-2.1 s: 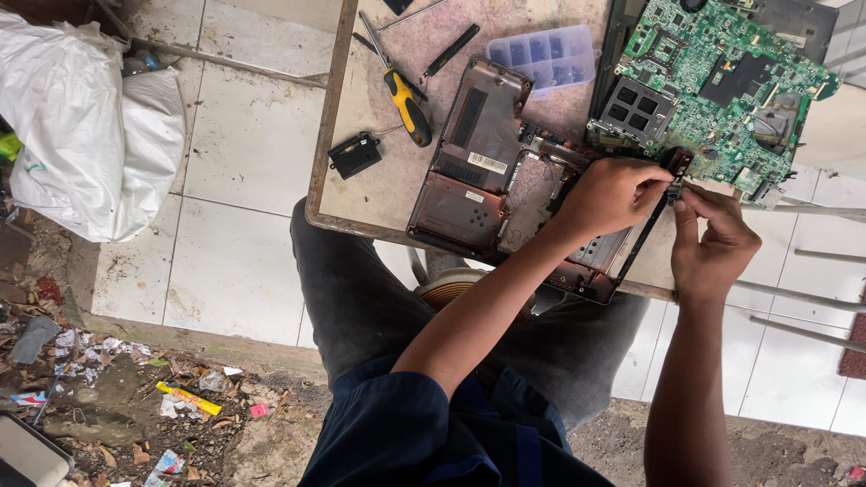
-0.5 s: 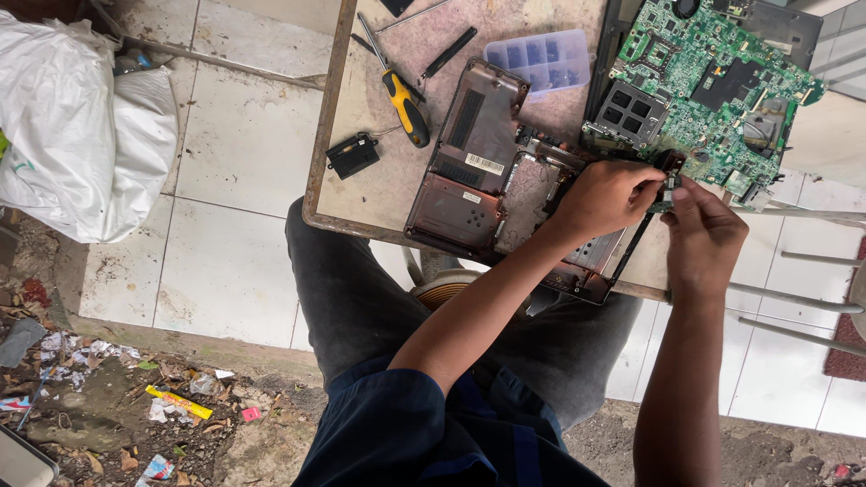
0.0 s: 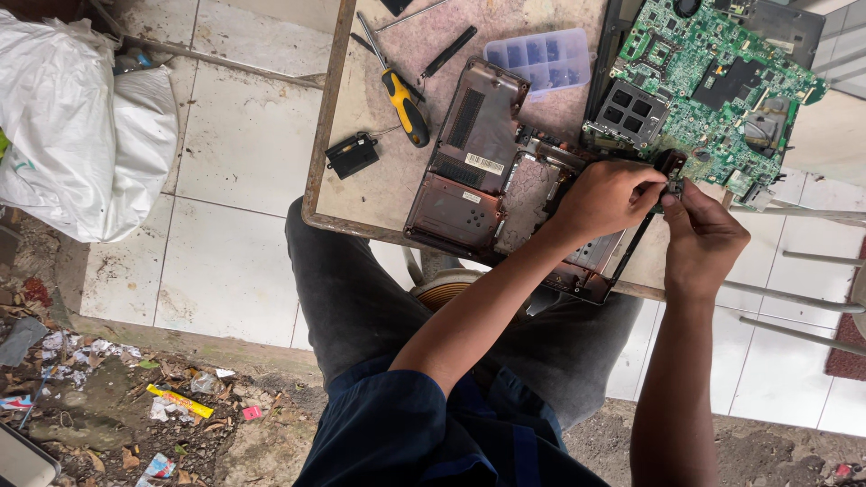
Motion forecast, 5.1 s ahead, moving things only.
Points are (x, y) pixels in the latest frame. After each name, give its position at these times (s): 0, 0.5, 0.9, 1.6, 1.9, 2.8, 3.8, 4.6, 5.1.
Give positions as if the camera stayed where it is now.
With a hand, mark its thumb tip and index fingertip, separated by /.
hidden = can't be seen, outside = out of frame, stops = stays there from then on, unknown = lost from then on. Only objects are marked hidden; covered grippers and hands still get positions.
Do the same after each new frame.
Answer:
small green circuit board with metal ports: (673, 187) (670, 190) (691, 188) (667, 197) stops
right hand: (665, 199)/(684, 180) (668, 201)/(683, 187) (686, 197)/(708, 183) (663, 205)/(679, 193) stops

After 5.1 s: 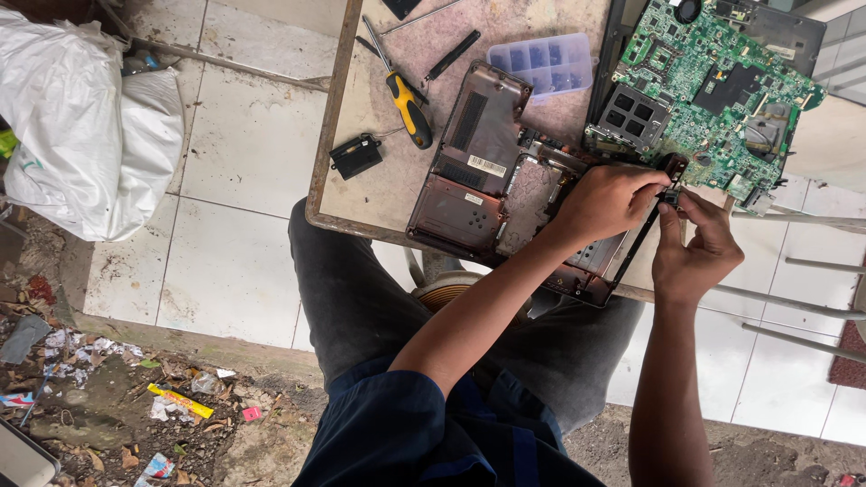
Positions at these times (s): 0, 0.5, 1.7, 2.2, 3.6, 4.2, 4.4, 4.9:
small green circuit board with metal ports: (670, 198) (668, 195) (666, 192) (668, 192) (686, 203) (699, 188) (692, 186) (680, 189)
right hand: (665, 206)/(680, 199) (665, 200)/(679, 199) (664, 198)/(677, 194) (667, 199)/(681, 193) (701, 203)/(707, 197) (722, 190)/(727, 176) (716, 193)/(722, 178) (675, 197)/(693, 188)

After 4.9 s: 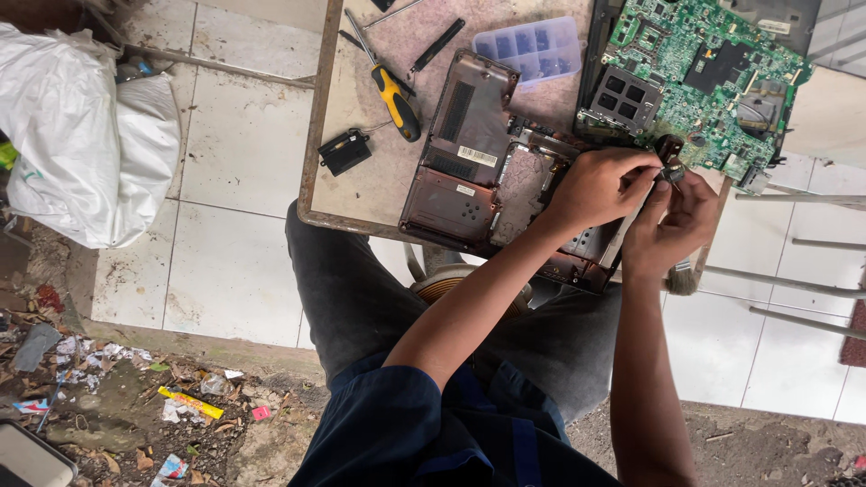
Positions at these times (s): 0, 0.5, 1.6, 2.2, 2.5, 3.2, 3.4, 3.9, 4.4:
small green circuit board with metal ports: (673, 174) (676, 176) (679, 174) (695, 190) (664, 191) (678, 179) (665, 177) stops
left hand: (652, 171)/(660, 166) (651, 171)/(660, 164) (652, 171)/(660, 165) (652, 169)/(660, 164) (653, 170)/(659, 167) (654, 170)/(663, 166) (656, 169)/(672, 154) (655, 174)/(672, 167) (654, 172)/(665, 166)
right hand: (668, 183)/(686, 173) (673, 185)/(690, 170) (677, 183)/(689, 170) (722, 189)/(719, 174) (688, 175)/(679, 170) (681, 187)/(690, 162) (666, 181)/(674, 165) stops

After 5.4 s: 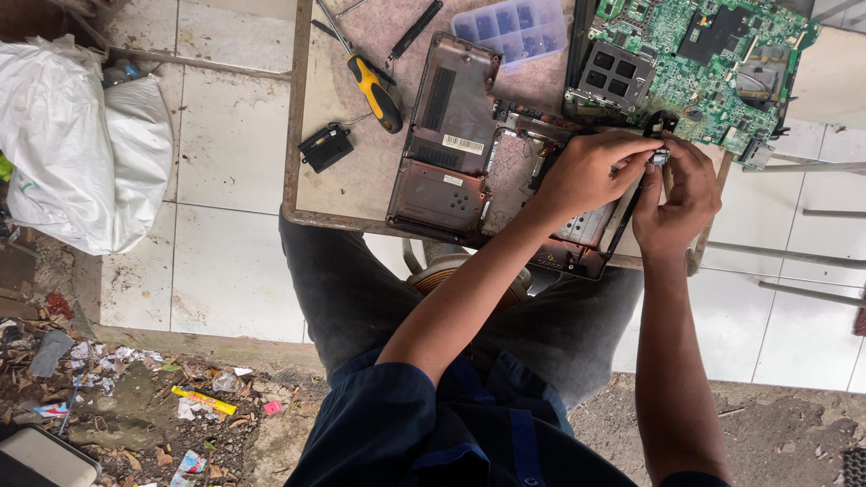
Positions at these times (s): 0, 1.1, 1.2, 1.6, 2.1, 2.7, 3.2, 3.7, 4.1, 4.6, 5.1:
left hand: (647, 153)/(661, 140) (648, 151)/(669, 121) (648, 150)/(669, 119) (648, 149)/(668, 119) (647, 151)/(666, 119) (648, 152)/(666, 123) (648, 152)/(667, 123) (646, 150)/(664, 103) (645, 154)/(663, 95) (644, 150)/(662, 101) (644, 154)/(665, 104)

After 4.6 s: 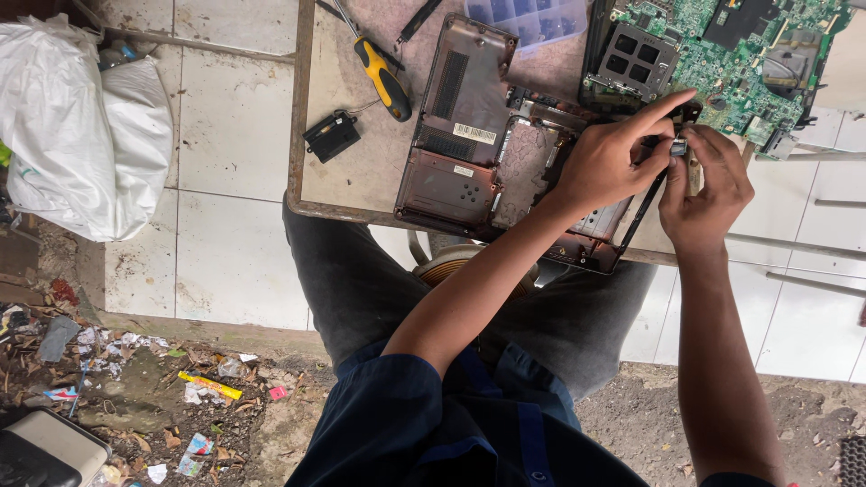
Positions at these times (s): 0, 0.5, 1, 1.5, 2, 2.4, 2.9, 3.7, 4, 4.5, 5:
small green circuit board with metal ports: (678, 147) (680, 147) (681, 146) (712, 153) (724, 157) (706, 166) (691, 164) (697, 149) (693, 146) (694, 144) (686, 143)
left hand: (663, 140)/(687, 89) (663, 145)/(690, 93) (664, 143)/(693, 93) (663, 142)/(692, 101) (674, 156)/(678, 142) (673, 147)/(678, 142) (679, 146)/(683, 123) (668, 139)/(675, 129) stops
right hand: (681, 153)/(686, 131) (682, 153)/(686, 131) (681, 150)/(688, 132) (711, 162)/(726, 130) (727, 167)/(739, 140) (723, 167)/(724, 138) (706, 166)/(703, 141) (707, 159)/(717, 131) (694, 155)/(705, 129) (693, 152)/(703, 128) (692, 150)/(694, 137)

